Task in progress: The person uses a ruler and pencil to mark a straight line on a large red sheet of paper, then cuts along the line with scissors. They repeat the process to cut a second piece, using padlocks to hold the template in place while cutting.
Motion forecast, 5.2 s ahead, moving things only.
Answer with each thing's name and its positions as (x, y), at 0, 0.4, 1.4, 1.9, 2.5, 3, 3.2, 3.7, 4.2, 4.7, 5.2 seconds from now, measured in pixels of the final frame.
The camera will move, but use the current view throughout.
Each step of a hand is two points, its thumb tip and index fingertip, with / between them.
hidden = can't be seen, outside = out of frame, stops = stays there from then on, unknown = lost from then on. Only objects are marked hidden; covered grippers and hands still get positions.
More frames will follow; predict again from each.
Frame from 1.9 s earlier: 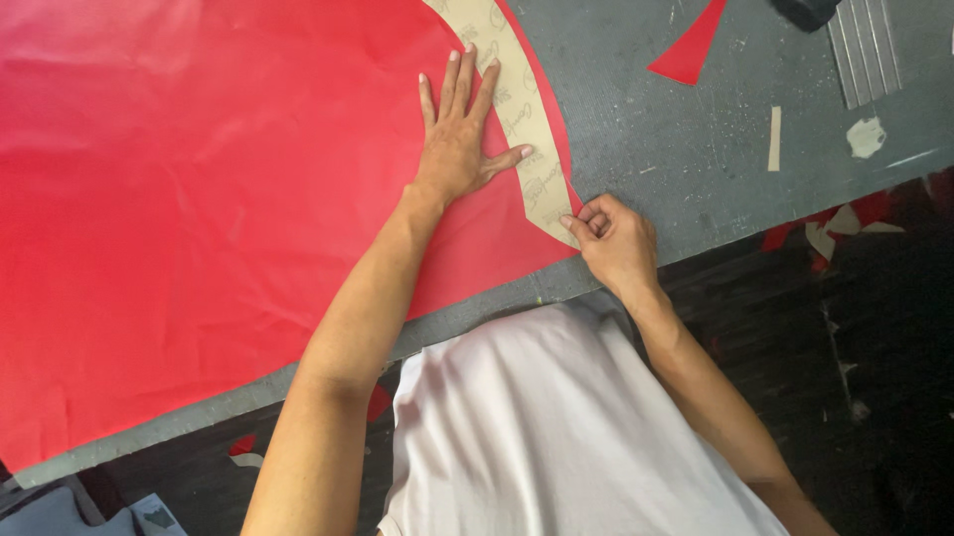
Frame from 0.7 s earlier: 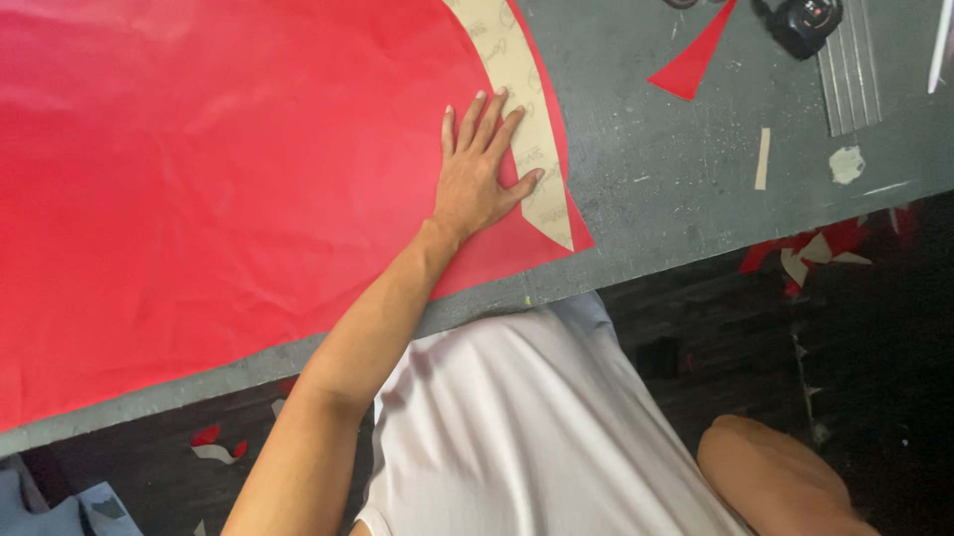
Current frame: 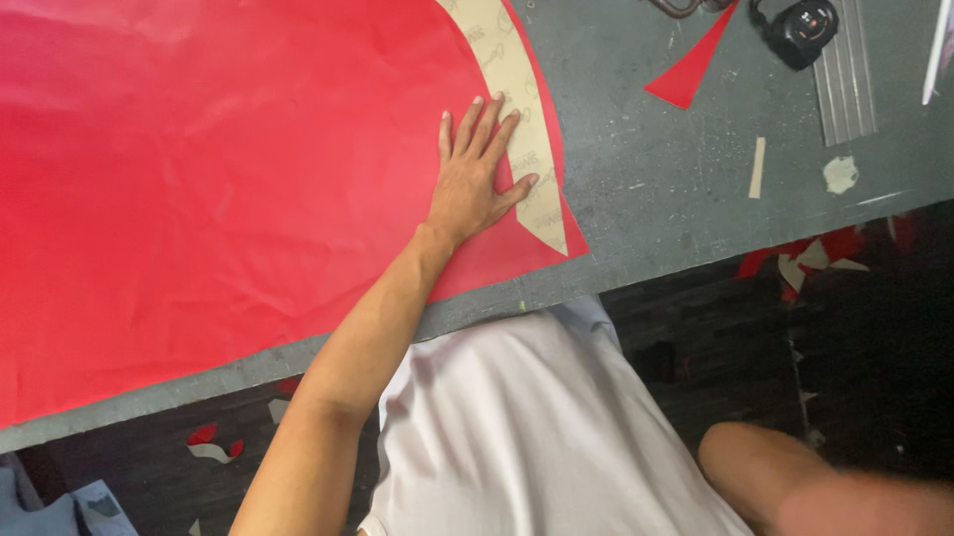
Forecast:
round metal socket weight: hidden outside (528, 187) (540, 220) stops
silver padlock with dark shackle: (674, 6) (674, 6) (674, 6) outside outside (543, 67) (505, 96) (512, 112) stops
padlock with long shiny shackle: hidden hidden hidden hidden outside outside outside outside outside outside (461, 6)
left hand: (532, 184)/(514, 114) (533, 205)/(516, 115) (513, 236)/(508, 114) (490, 209)/(509, 119) (501, 152)/(508, 104) (505, 158)/(468, 73) (510, 160)/(475, 73) (533, 141)/(493, 71) (532, 157)/(486, 76) (530, 161)/(487, 79) (528, 165)/(486, 77)
right hand: (734, 314)/(730, 296) (790, 41)/(800, 14) (531, 210)/(506, 161) (657, 25)/outside (647, 26)/outside (523, 111)/(501, 90) (531, 119)/(500, 66) outside outside (562, 33)/outside (465, 42)/outside

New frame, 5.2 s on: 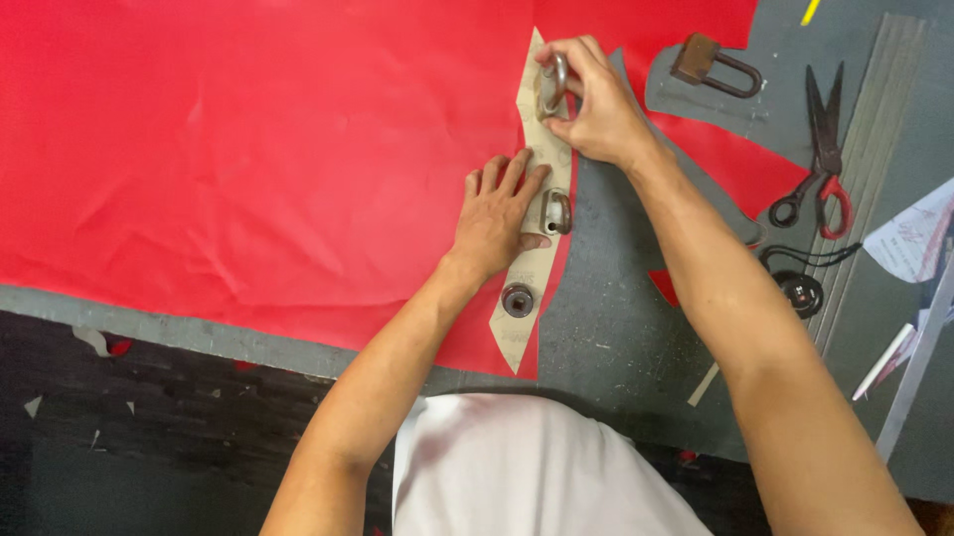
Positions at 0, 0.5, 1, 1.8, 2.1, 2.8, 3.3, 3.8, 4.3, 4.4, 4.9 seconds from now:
round metal socket weight: (517, 301) (517, 301) (517, 301) (517, 301) (517, 301) (517, 301) (517, 301) (527, 315) (522, 323) (522, 322) (532, 327)
silver padlock with dark shackle: (555, 211) (555, 211) (555, 211) (565, 237) (547, 235) (537, 229) stops
padlock with long shiny shackle: (553, 85) (562, 112) stops
scissors with red and black handles: (826, 161) (826, 161) (845, 184) (568, 465) (533, 493) (526, 461) (525, 457) (530, 450) (539, 441) (538, 432) (545, 421)
left hand: (548, 249)/(551, 160) (549, 241)/(546, 167) (486, 304)/(495, 278) (572, 263)/(586, 225) (530, 264)/(544, 226) (535, 363)/(580, 305) (532, 360)/(580, 313) (532, 359)/(564, 320) (534, 358)/(552, 320) (533, 357)/(552, 319) (531, 358)/(566, 308)
right hand: (546, 121)/(539, 57) (739, 149)/(764, 123) (804, 202)/(836, 164) (537, 505)/(543, 485) (506, 533)/(507, 515) (482, 504)/(494, 481) (478, 501)/(494, 481) (480, 487)/(496, 475) (484, 472)/(502, 462) (484, 465)/(503, 457) (491, 453)/(506, 446)

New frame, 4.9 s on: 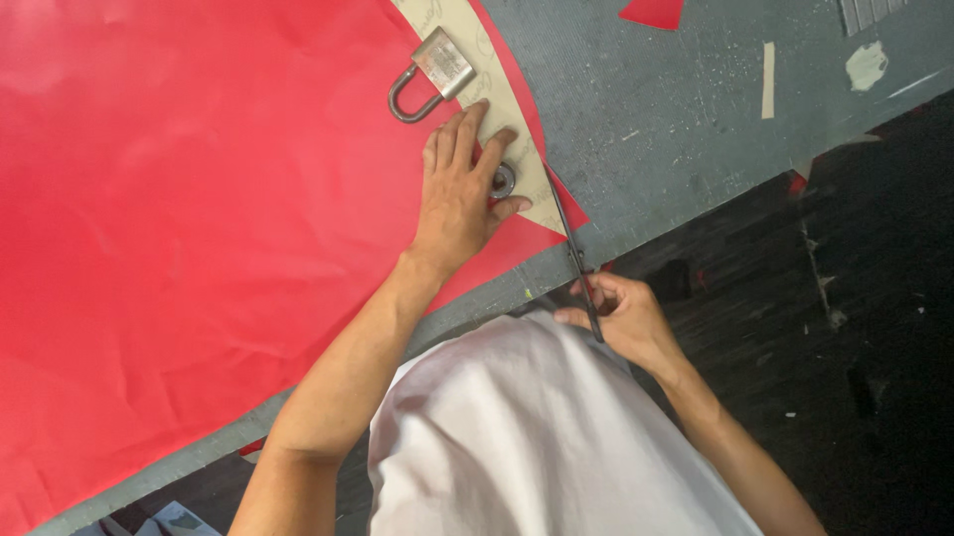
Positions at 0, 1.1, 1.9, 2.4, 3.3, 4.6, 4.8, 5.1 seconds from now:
scissors with red and black handles: (577, 259) (568, 229) (565, 214) (561, 192) (549, 140) (532, 99) (529, 94) (521, 88)
left hand: (526, 208)/(513, 131) (525, 208)/(509, 131) (526, 210)/(506, 125) (529, 208)/(503, 121) (524, 198)/(499, 109) outside outside outside
right hand: (559, 319)/(577, 303) (552, 289)/(570, 275) (546, 270)/(563, 258) (541, 248)/(554, 236) (533, 204)/(546, 195) (525, 163)/(541, 155) (521, 160)/(538, 150) (520, 157)/(537, 145)

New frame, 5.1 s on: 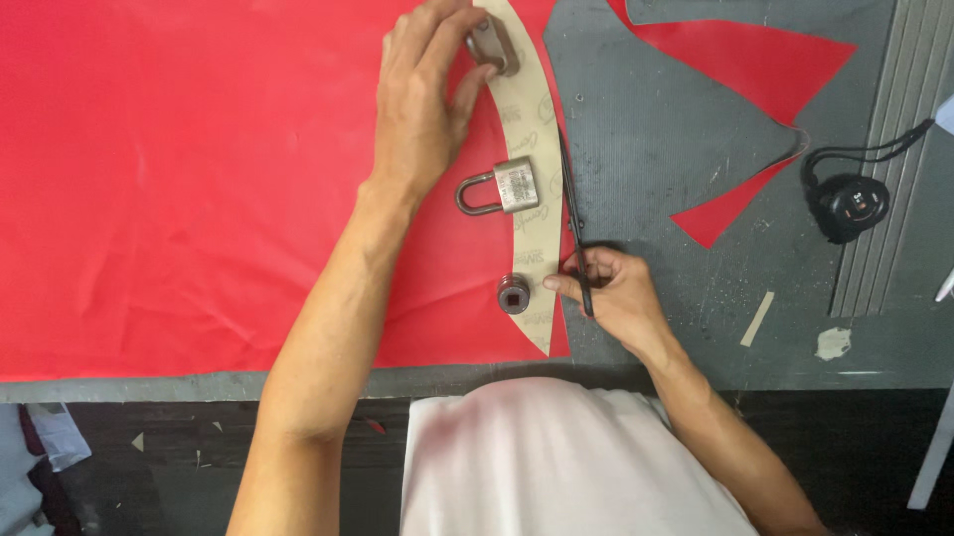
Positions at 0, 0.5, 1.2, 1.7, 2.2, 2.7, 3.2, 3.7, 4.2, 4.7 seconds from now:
padlock with long shiny shackle: (492, 46) (467, 67) (469, 38) stops
scissors with red and black handles: (575, 226) (580, 218) (572, 165) (575, 139) (573, 110) (570, 84) (556, 55) (548, 32) (544, 18) (593, 131)
left hand: (487, 75)/(478, 17) (441, 115)/(416, 72) (499, 98)/(456, 2) (507, 109)/outside (503, 105)/outside (502, 100)/outside (501, 101)/outside (498, 107)/outside (498, 111)/outside (489, 97)/outside
right hand: (549, 280)/(565, 274) (553, 270)/(569, 263) (551, 230)/(568, 225) (556, 203)/(573, 197) (556, 180)/(572, 168) (558, 156)/(577, 143) (551, 130)/(572, 116) (548, 113)/(570, 95) (545, 100)/(569, 78) (587, 204)/(606, 187)

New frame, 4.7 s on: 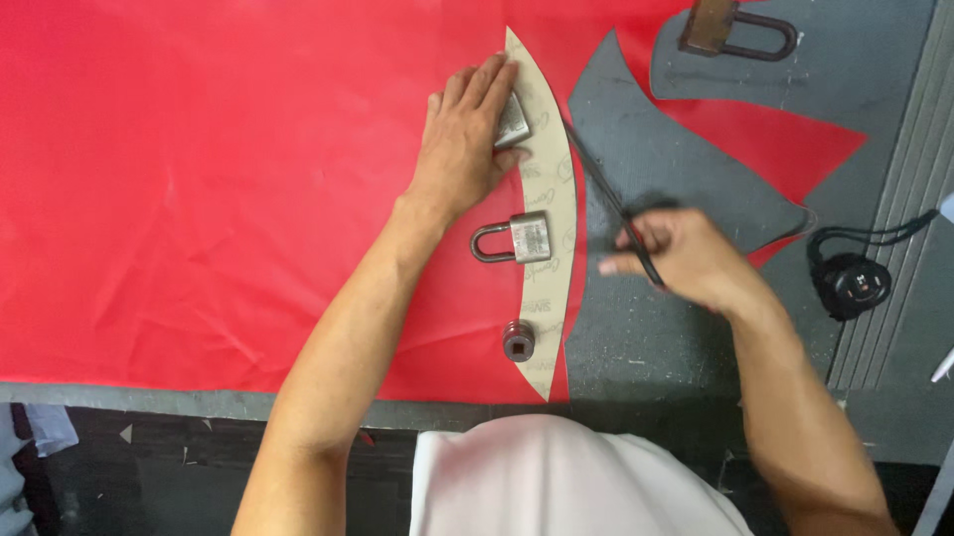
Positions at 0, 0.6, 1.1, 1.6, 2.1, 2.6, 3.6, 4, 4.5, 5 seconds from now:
silver padlock with dark shackle: (516, 238) (516, 238) (516, 238) (564, 240) (605, 230) (611, 221) (567, 230) stops
padlock with long shiny shackle: (511, 122) (517, 161) (571, 104) (577, 99) stops
scissors with red and black handles: (614, 201) (648, 353) (633, 395) (671, 389) (623, 409) (599, 439) (588, 459) (581, 437) stops
thin red offcut strip: (575, 253) (575, 253) (575, 253) (684, 266) (662, 249) stops
left hand: (518, 163)/(511, 66) (525, 159)/(486, 122) (571, 118)/(530, 90) (580, 273)/(578, 219) (586, 286)/(613, 235) (598, 263)/(611, 200) (525, 358)/(540, 318) (523, 317)/(544, 286) (521, 328)/(547, 283) (523, 333)/(549, 283)
right hand: (606, 269)/(624, 254) (627, 409)/(641, 391) (602, 443)/(616, 425) (629, 428)/(631, 420) (589, 454)/(596, 442) (585, 500)/(592, 477) (594, 524)/(593, 495) (588, 502)/(592, 474) (580, 499)/(587, 473) (576, 497)/(587, 477)

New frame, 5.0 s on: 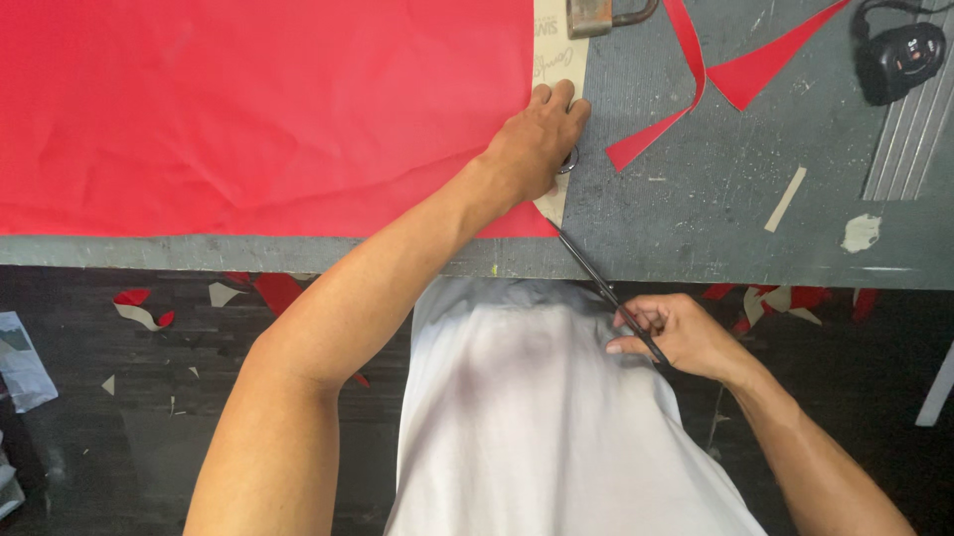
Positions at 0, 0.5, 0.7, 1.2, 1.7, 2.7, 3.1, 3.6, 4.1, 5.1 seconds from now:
round metal socket weight: (568, 161) (568, 161) (568, 161) (568, 161) (568, 161) (554, 179) (553, 179) (565, 171) (570, 173) (579, 176)
scissors with red and black handles: (608, 292) (597, 286) (592, 285) (583, 279) (578, 278) (520, 306) (512, 309) (529, 289) (533, 284) (543, 222)
left hand: (546, 184)/(577, 113) (544, 182)/(575, 112) (543, 180)/(574, 116) (542, 159)/(577, 112) (542, 167)/(579, 116) (571, 195)/(563, 163) (576, 196)/(562, 165) (589, 206)/(581, 166) (580, 214)/(584, 178) (519, 225)/(502, 91)
right hand: (611, 351)/(621, 335) (596, 345)/(608, 330) (588, 345)/(600, 329) (575, 338)/(587, 321) (570, 334)/(583, 316) (489, 326)/(496, 321) (480, 324)/(489, 321) (494, 302)/(508, 313) (502, 290)/(511, 299) (512, 277)/(518, 273)

